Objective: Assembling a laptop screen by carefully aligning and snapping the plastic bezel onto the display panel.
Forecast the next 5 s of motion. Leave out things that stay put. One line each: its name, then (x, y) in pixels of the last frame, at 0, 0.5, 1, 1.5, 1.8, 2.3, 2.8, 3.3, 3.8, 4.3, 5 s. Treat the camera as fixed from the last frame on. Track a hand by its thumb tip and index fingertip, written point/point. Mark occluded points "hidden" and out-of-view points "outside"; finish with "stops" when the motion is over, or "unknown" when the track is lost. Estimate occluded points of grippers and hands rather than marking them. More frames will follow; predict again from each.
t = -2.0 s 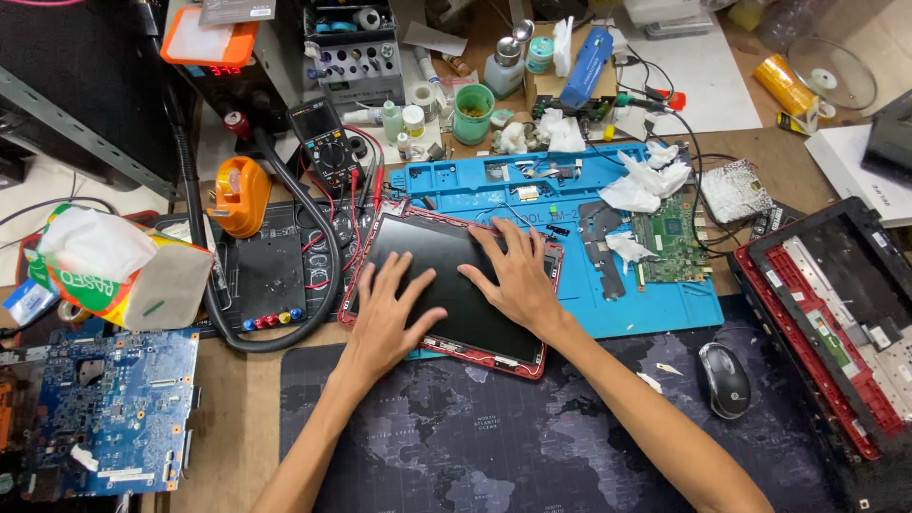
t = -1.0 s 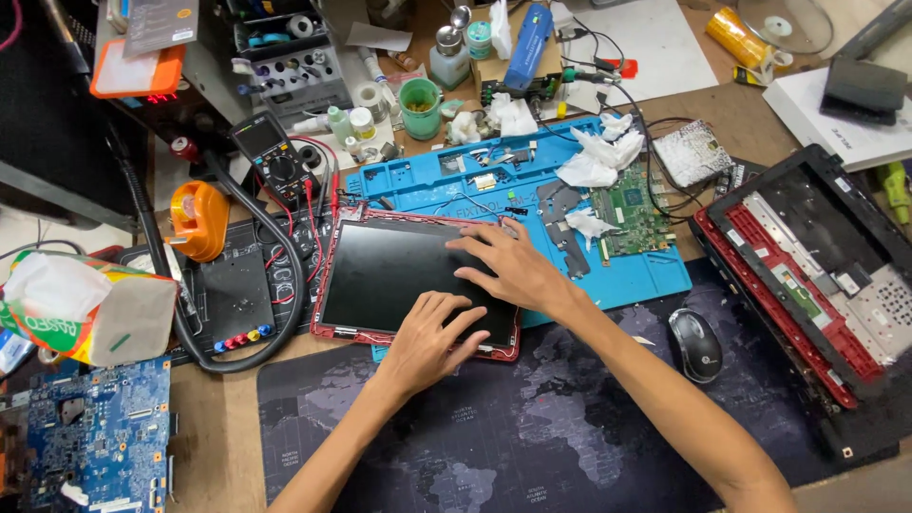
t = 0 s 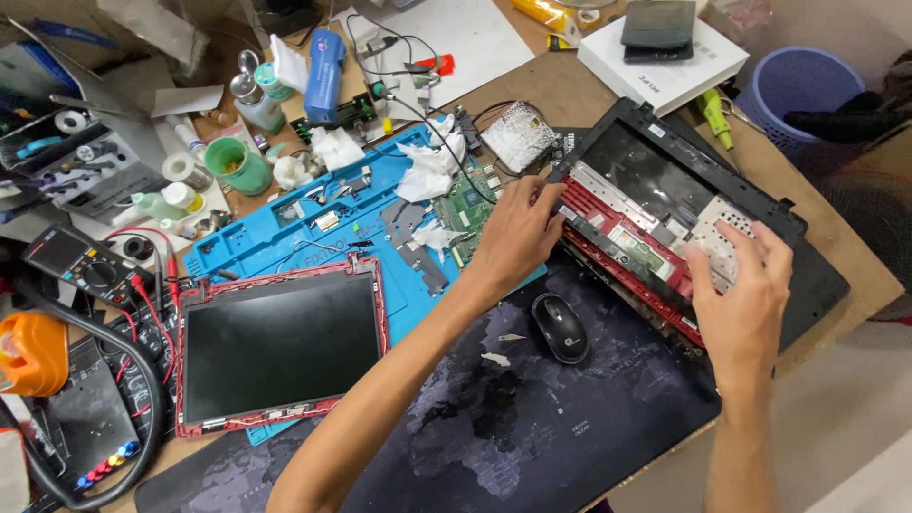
black plastic screen bezel: (673, 214) (672, 212) (702, 191) (539, 206) (429, 256) (215, 312) (265, 357) (318, 373) (307, 363) (298, 364) (295, 355)
left hand: (560, 215)/(560, 191) (556, 204)/(570, 175) (527, 200)/(546, 173) (377, 247)/(371, 216) (294, 276)/(289, 258) (312, 299)/(331, 284) (335, 332)/(357, 316) (183, 383)/(250, 366) (192, 370)/(183, 349) (180, 352)/(167, 327) (189, 336)/(175, 314)
right hand: (692, 250)/(719, 225) (744, 257)/(773, 241) (829, 251)/(879, 228) (652, 214)/(673, 181) (509, 259)/(514, 214) (247, 339)/(231, 294) (302, 303)/(306, 255) (376, 291)/(380, 260) (371, 304)/(381, 266) (370, 307)/(385, 271) (361, 304)/(372, 264)

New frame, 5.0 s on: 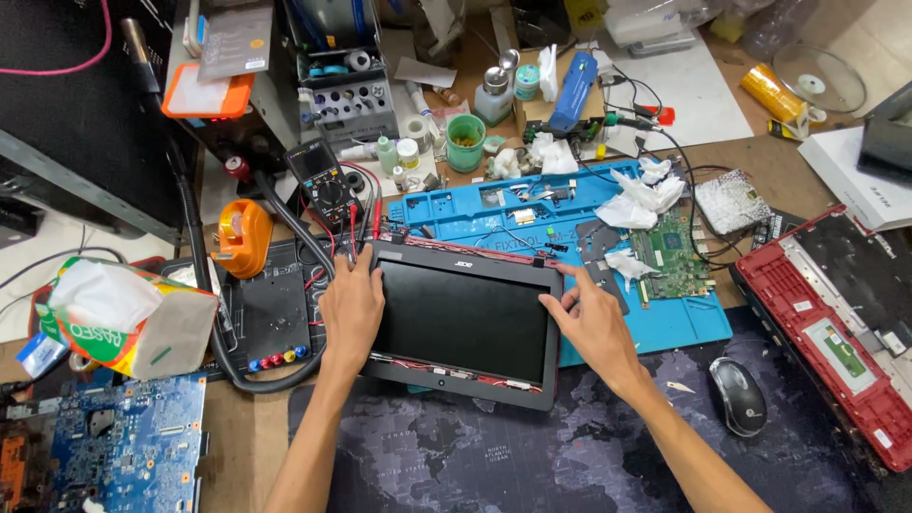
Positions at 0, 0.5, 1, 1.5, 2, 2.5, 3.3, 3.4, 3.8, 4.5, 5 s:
laptop display panel in red lid: (456, 313) (456, 313) (456, 313) (456, 313) (456, 313) (456, 313) (456, 313) (456, 313) (458, 314) (474, 268) (467, 260)
black plastic screen bezel: (457, 323) (458, 325) (462, 314) (465, 314) (463, 317) (462, 317) (459, 315) (459, 315) (458, 314) (474, 265) (467, 257)
left hand: (379, 272)/(371, 248) (376, 270)/(368, 249) (382, 260)/(378, 240) (402, 267)/(391, 239) (411, 269)/(401, 240) (411, 269)/(401, 240) (484, 389)/(475, 336) (478, 394)/(476, 347) (465, 387)/(478, 371) (482, 291)/(482, 270) (433, 275)/(437, 269)
right hand: (545, 300)/(560, 268) (547, 298)/(560, 268) (549, 287)/(562, 261) (549, 289)/(560, 265) (539, 286)/(558, 267) (538, 286)/(555, 266) (540, 289)/(554, 265) (540, 288)/(553, 266) (544, 285)/(554, 274) (557, 301)/(556, 285) (556, 279)/(553, 271)

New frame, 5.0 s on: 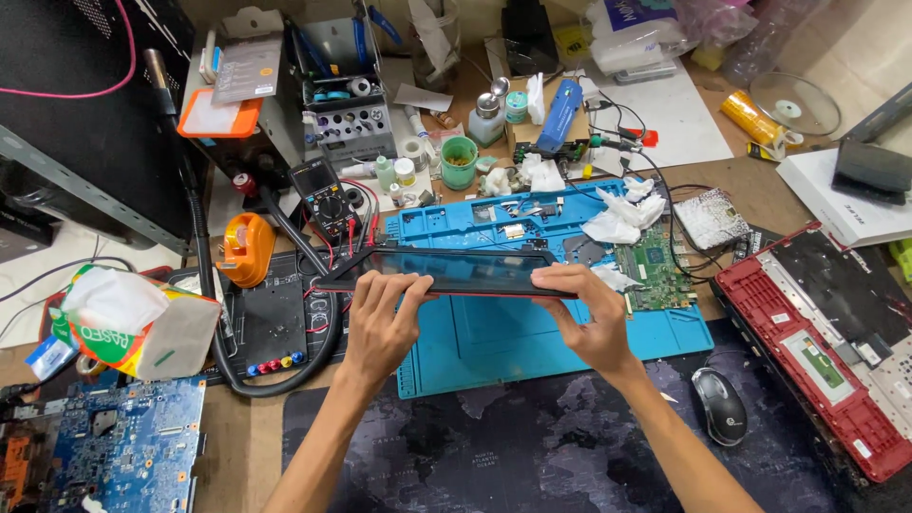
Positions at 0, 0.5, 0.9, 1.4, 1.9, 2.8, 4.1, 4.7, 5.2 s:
laptop display panel in red lid: (455, 272) (455, 261) (454, 238) stops
black plastic screen bezel: (455, 269) (455, 259) (454, 224) (455, 226) stops
left hand: (423, 287)/(427, 281) (456, 266)/(449, 252) (458, 221)/(443, 222) (460, 228)/(441, 228) (462, 229)/(441, 230) (476, 231)/(460, 217) (478, 230)/(478, 229) (470, 223)/(477, 229) (467, 222)/(476, 228)
right hand: (538, 290)/(534, 283) (523, 249)/(530, 242) (524, 204)/(524, 211) (520, 211)/(524, 217) (523, 213)/(525, 219) (518, 218)/(523, 219) (494, 229)/(489, 220) stops

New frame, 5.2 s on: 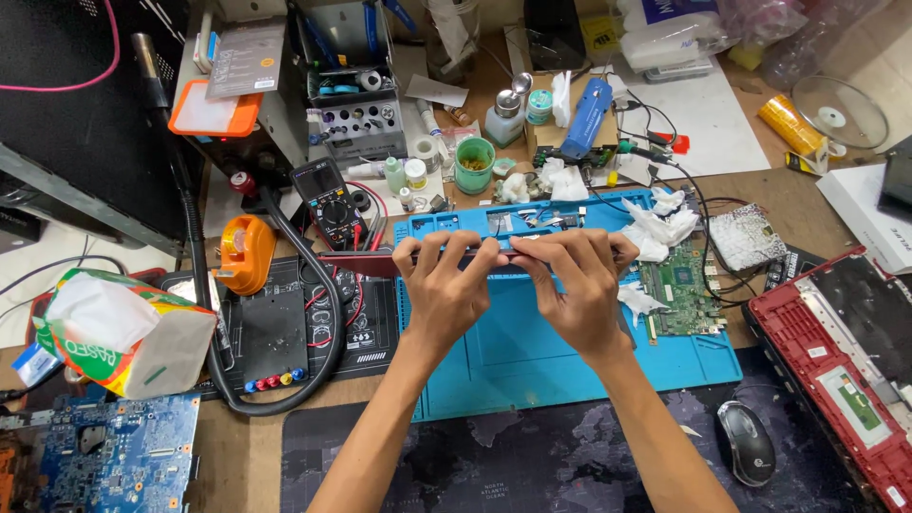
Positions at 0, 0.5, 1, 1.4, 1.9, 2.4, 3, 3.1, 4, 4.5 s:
left hand: (488, 245)/(498, 251) (495, 250)/(496, 253) (461, 259)/(473, 254) (449, 264)/(477, 257) (447, 258)/(476, 249) (447, 259)/(476, 248) (352, 251)/(365, 243) (344, 248)/(358, 243) (338, 246)/(341, 252) (356, 283)/(364, 271)
right hand: (519, 254)/(514, 244) (518, 254)/(513, 245) (564, 257)/(553, 251) (576, 260)/(567, 252) (623, 250)/(610, 250) (616, 252)/(608, 246) (615, 242)/(606, 239) (614, 240)/(605, 238) (617, 238)/(601, 239) (596, 269)/(568, 285)

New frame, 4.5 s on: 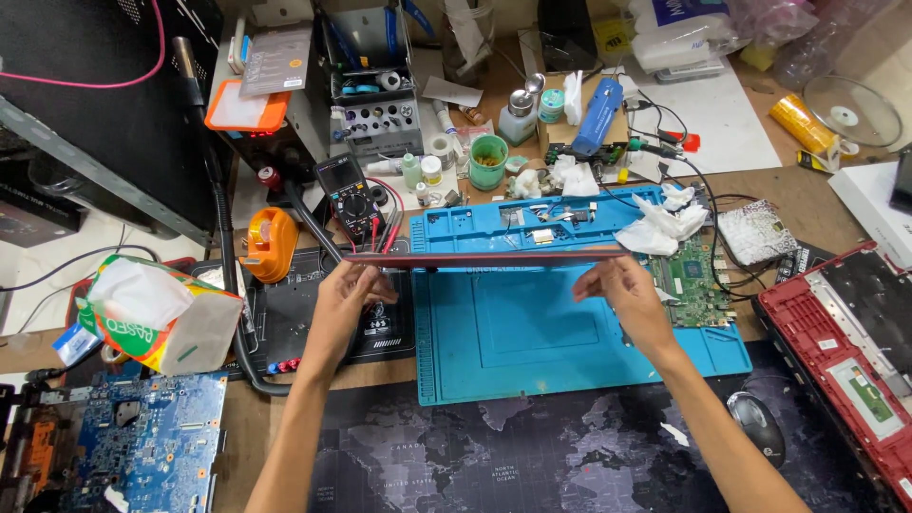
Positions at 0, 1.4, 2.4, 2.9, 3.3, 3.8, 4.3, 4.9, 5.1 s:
laptop display panel in red lid: (486, 259) (482, 268) (487, 282) (486, 279) (485, 277) (487, 275) stops
black plastic screen bezel: (486, 254) (482, 271) (487, 285) (486, 280) (485, 278) (487, 277) stops
left hand: (375, 270)/(382, 259) (368, 278)/(368, 257) (498, 287)/(504, 274) (496, 278)/(499, 270) (484, 276)/(498, 273) (482, 272)/(499, 272) (484, 273)/(497, 277) (473, 275)/(495, 280) (471, 276)/(493, 281)
right hand: (605, 259)/(578, 275) (584, 267)/(585, 254) (561, 286)/(558, 274) (527, 281)/(515, 277) (525, 277)/(518, 275) stops

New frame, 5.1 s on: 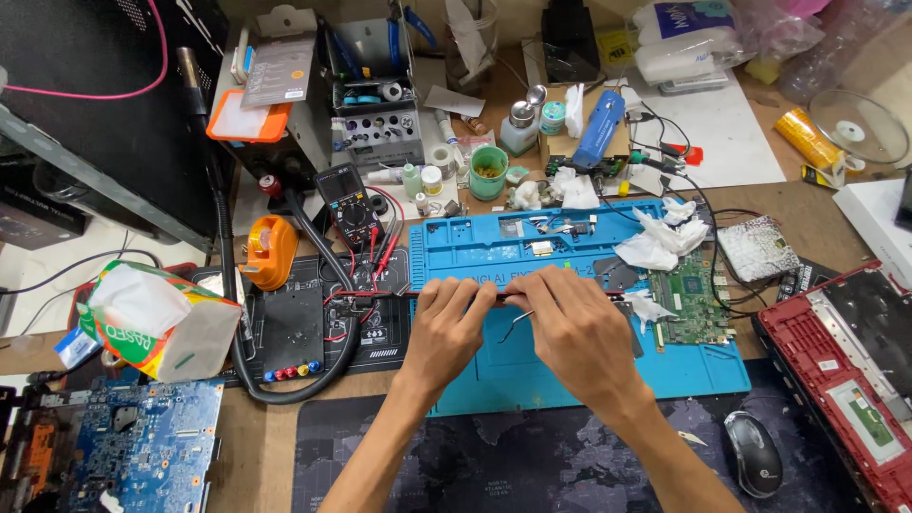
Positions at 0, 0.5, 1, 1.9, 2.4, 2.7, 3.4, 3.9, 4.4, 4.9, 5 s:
laptop display panel in red lid: (490, 295) (493, 293) (490, 294) (491, 286) (485, 285) (481, 283) (474, 277) stops
black plastic screen bezel: (490, 296) (493, 294) (490, 296) (491, 288) (485, 288) (481, 286) (474, 280) stops
left hand: (468, 291)/(490, 296) (467, 288)/(491, 290) (466, 290)/(493, 288) (430, 290)/(445, 274) (396, 287)/(377, 260) (355, 282)/(346, 260) (351, 292)/(370, 266) (347, 295)/(371, 261) (346, 291)/(368, 259) stops
right hand: (517, 293)/(515, 288) (514, 292)/(515, 288) (514, 291)/(516, 288) (518, 287)/(516, 281) (506, 315)/(469, 284) (432, 305)/(426, 274) (388, 281)/(380, 244) (391, 265)/(380, 256) (395, 259)/(380, 249) stops

